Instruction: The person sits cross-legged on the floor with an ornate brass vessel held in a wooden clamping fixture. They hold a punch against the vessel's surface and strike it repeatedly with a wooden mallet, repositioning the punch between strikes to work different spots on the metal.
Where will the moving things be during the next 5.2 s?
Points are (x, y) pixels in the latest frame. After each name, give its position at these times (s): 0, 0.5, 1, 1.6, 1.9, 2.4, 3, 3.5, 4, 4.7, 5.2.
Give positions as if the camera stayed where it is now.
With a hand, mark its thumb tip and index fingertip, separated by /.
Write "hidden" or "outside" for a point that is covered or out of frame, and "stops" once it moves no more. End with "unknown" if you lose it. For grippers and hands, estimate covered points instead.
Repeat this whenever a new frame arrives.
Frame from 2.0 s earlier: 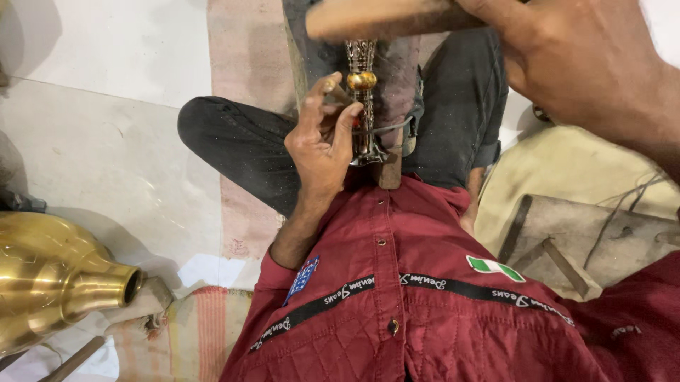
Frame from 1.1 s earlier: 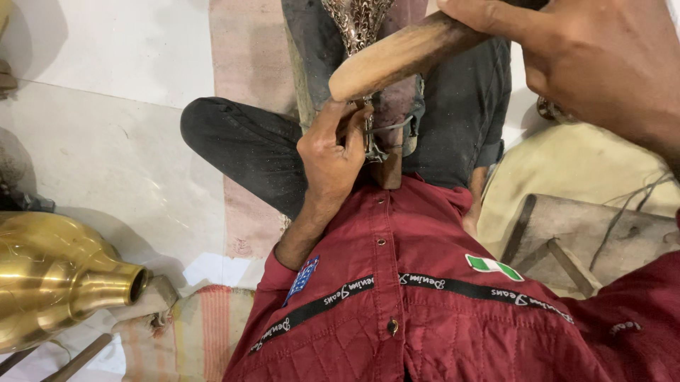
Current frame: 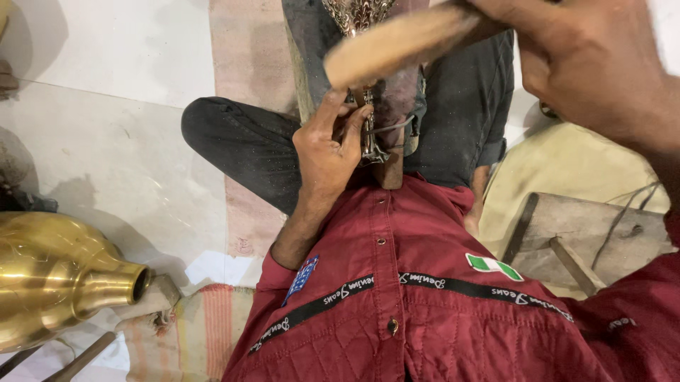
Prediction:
wooden mallet: (452, 23) (459, 45) (456, 21) (453, 43) (478, 23) (473, 32) (475, 33) (458, 51) (468, 47) (461, 37) (447, 34)
metal punch with red band: (354, 99) (352, 95) (360, 96) (359, 97) (361, 97) (361, 99) (362, 99) (362, 100) (361, 96) (355, 88) (360, 82)
left hand: (365, 109)/(352, 79) (361, 108)/(354, 69) (362, 113)/(366, 71) (362, 115)/(360, 69) (365, 118)/(361, 77) (364, 120)/(363, 79) (362, 119)/(362, 77) (361, 117)/(365, 75) (358, 113)/(361, 75) (359, 107)/(359, 65) (362, 105)/(356, 62)
right hand: (525, 32)/(489, 8) (486, 66)/(456, 27) (488, 57)/(469, 19) (489, 74)/(451, 29) (489, 64)/(478, 7) (490, 64)/(469, 15) (493, 66)/(468, 20) (496, 65)/(462, 27) (494, 66)/(468, 30) (481, 56)/(455, 21) (480, 49)/(457, 24)

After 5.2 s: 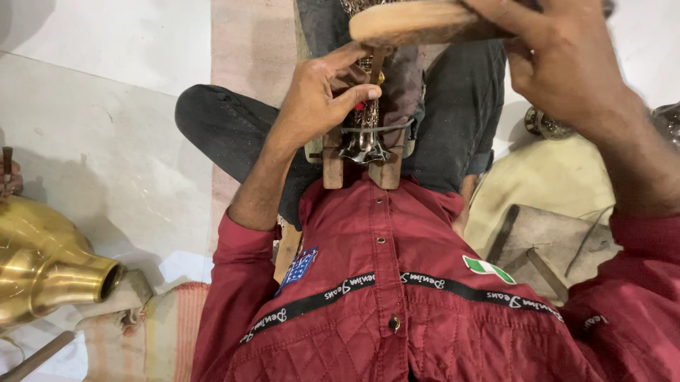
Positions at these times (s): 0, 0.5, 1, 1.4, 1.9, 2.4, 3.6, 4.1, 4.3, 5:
wooden mallet: (476, 19) (477, 41) (491, 46) (492, 17) (510, 20) (493, 14) (487, 11) (511, 17) (466, 30) (455, 4)
metal punch with red band: (376, 68) (373, 73) (375, 72) (378, 70) (378, 71) (379, 70) (380, 72) (379, 72) (371, 71) (353, 77)
left hand: (375, 92)/(374, 46) (374, 94)/(380, 48) (376, 95)/(380, 49) (375, 95)/(381, 50) (375, 96)/(382, 50) (376, 97)/(383, 52) (376, 95)/(385, 59) (376, 96)/(392, 58) (370, 93)/(381, 53) (359, 96)/(357, 56)
right hand: (506, 38)/(489, 7) (504, 67)/(481, 25) (512, 67)/(479, 24) (511, 52)/(498, 7) (499, 53)/outside (507, 49)/(495, 18) (508, 45)/(492, 7) (500, 52)/(492, 2) (502, 61)/(478, 13) (494, 36)/(476, 3)

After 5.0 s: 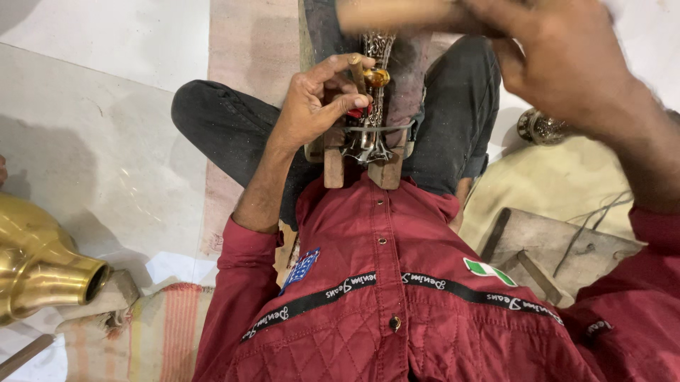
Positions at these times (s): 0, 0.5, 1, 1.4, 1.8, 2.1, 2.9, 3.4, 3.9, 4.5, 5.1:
wooden mallet: (462, 13) (462, 24) (482, 28) (487, 6) (460, 2) (448, 16) (487, 2) (482, 6) (490, 10) (491, 8) (527, 11)
metal punch with red band: (358, 80) (359, 81) (358, 85) (358, 79) (358, 79) (358, 85) (359, 82) (346, 62) (390, 45) stops
left hand: (363, 98)/(363, 59) (364, 101)/(364, 60) (364, 103)/(360, 64) (363, 101)/(360, 60) (363, 101)/(362, 62) (364, 102)/(363, 74) (363, 103)/(367, 70) (358, 84)/(356, 42) (388, 64)/(400, 17) (391, 67)/(402, 16) (389, 69)/(400, 22)
right hand: (499, 45)/(483, 13) (497, 53)/(465, 6) (495, 44)/(465, 16) (498, 32)/outside (509, 26)/(480, 3) (510, 27)/(477, 11) (503, 26)/(478, 6) (512, 34)/outside (493, 45)/outside (524, 42)/outside (525, 39)/(521, 7)

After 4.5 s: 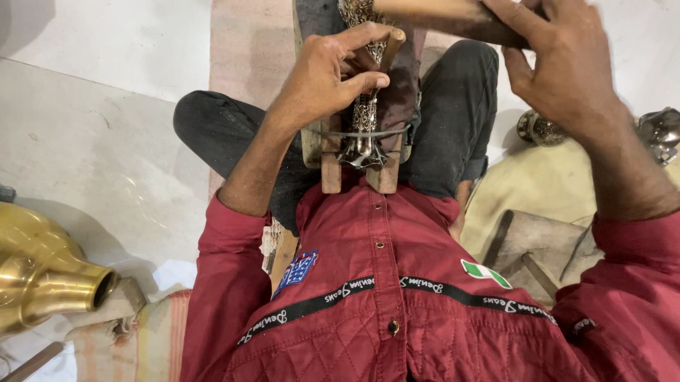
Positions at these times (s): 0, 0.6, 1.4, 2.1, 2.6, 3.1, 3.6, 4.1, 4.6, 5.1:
wooden mallet: (478, 18) (513, 20) (491, 21) (486, 24) (483, 19) (487, 20) (487, 13) (482, 15) (475, 11) (516, 4)
metal punch with red band: (388, 56) (387, 58) (384, 57) (380, 59) (378, 62) (377, 60) (372, 61) (368, 62) (367, 58) (362, 56)
left hand: (384, 77)/(392, 29) (383, 79)/(391, 35) (381, 79)/(386, 32) (378, 83)/(385, 36) (376, 85)/(383, 41) (374, 85)/(380, 39) (372, 83)/(374, 37) (369, 83)/(374, 40) stops
right hand: (512, 50)/(497, 4) (513, 47)/(507, 16) (524, 44)/(508, 10) (521, 49)/(505, 7) (522, 46)/(506, 14) (520, 33)/(516, 4) (534, 36)/(520, 12) (539, 32)/(511, 14) (532, 30)/(503, 8) (522, 25)/(521, 11)

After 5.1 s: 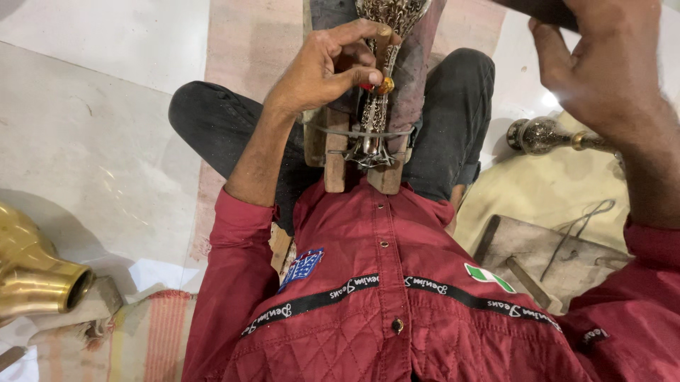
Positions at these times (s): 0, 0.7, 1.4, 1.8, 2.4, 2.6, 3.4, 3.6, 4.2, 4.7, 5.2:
wooden mallet: (542, 10) (537, 7) (539, 13) (477, 4) (531, 9) (492, 31) (372, 181) (393, 146) (399, 165) (388, 214) (375, 201)
metal punch with red band: (381, 51) (378, 52) (374, 53) (373, 54) (328, 24) (312, 31) (327, 122) (337, 125) (364, 134) (355, 110) (339, 118)
engraved vase with gold bead: (388, 50) (388, 50) (388, 50) (388, 50) (388, 50) (388, 50) (388, 50) (388, 50) (406, 73) (396, 96) (382, 72)
gray clamping loop: (370, 134) (370, 134) (370, 134) (370, 134) (370, 134) (370, 134) (378, 126) (389, 124) (394, 125) (390, 100) (361, 95)
left hand: (381, 79)/(391, 34) (380, 79)/(383, 37) (378, 80)/(387, 41) (379, 80)/(382, 41) (350, 38)/outside (329, 39)/outside (346, 124)/(347, 108) (347, 132)/(355, 109) (370, 120)/(376, 116) (375, 104)/(372, 95) (300, 116)/(293, 98)
right hand: (545, 31)/(546, 17) (537, 25)/(527, 12) (516, 21)/(517, 20) (540, 23)/(512, 6) (540, 42)/(533, 5) (501, 67)/(516, 17) (387, 178)/(390, 155) (387, 153)/(397, 139) (401, 165)/(407, 155) (393, 200)/(398, 185) (384, 191)/(386, 176)

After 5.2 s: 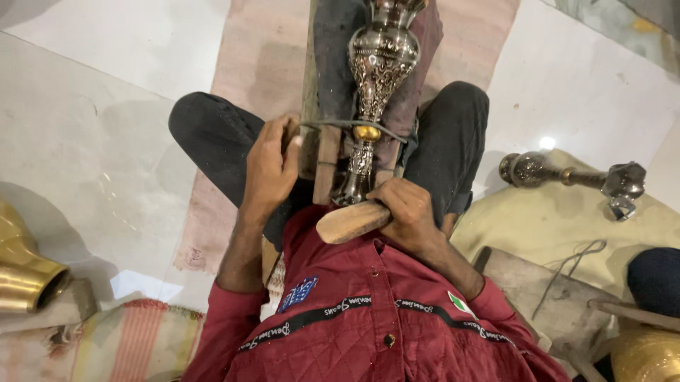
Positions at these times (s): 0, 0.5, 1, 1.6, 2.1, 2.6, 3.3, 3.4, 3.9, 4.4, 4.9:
wooden mallet: (361, 220) (448, 147) (473, 137) (484, 132) (490, 132) (496, 126) (505, 121) (530, 114) (501, 118) (502, 126) (498, 113)
metal punch with red band: (333, 140) (316, 146) (366, 147) (405, 146) (404, 147) (405, 147) (403, 146) (403, 145) (399, 145) (390, 146) (383, 146)
left hand: (298, 136)/(294, 120) (327, 135)/(319, 121) (374, 170)/(371, 140) (398, 167)/(408, 130) (396, 165)/(405, 130) (395, 165)/(402, 130) (391, 166)/(401, 130) (392, 166)/(404, 130) (388, 167)/(402, 131) (383, 166)/(396, 129) (374, 168)/(392, 135)
right hand: (371, 211)/(373, 196) (428, 167)/(432, 150) (457, 179)/(479, 132) (493, 170)/(499, 122) (514, 160)/(506, 114) (524, 156)/(517, 107) (532, 152)/(525, 108) (527, 150)/(528, 105) (529, 152)/(528, 104) (535, 149)/(512, 103) (536, 136)/(508, 93)

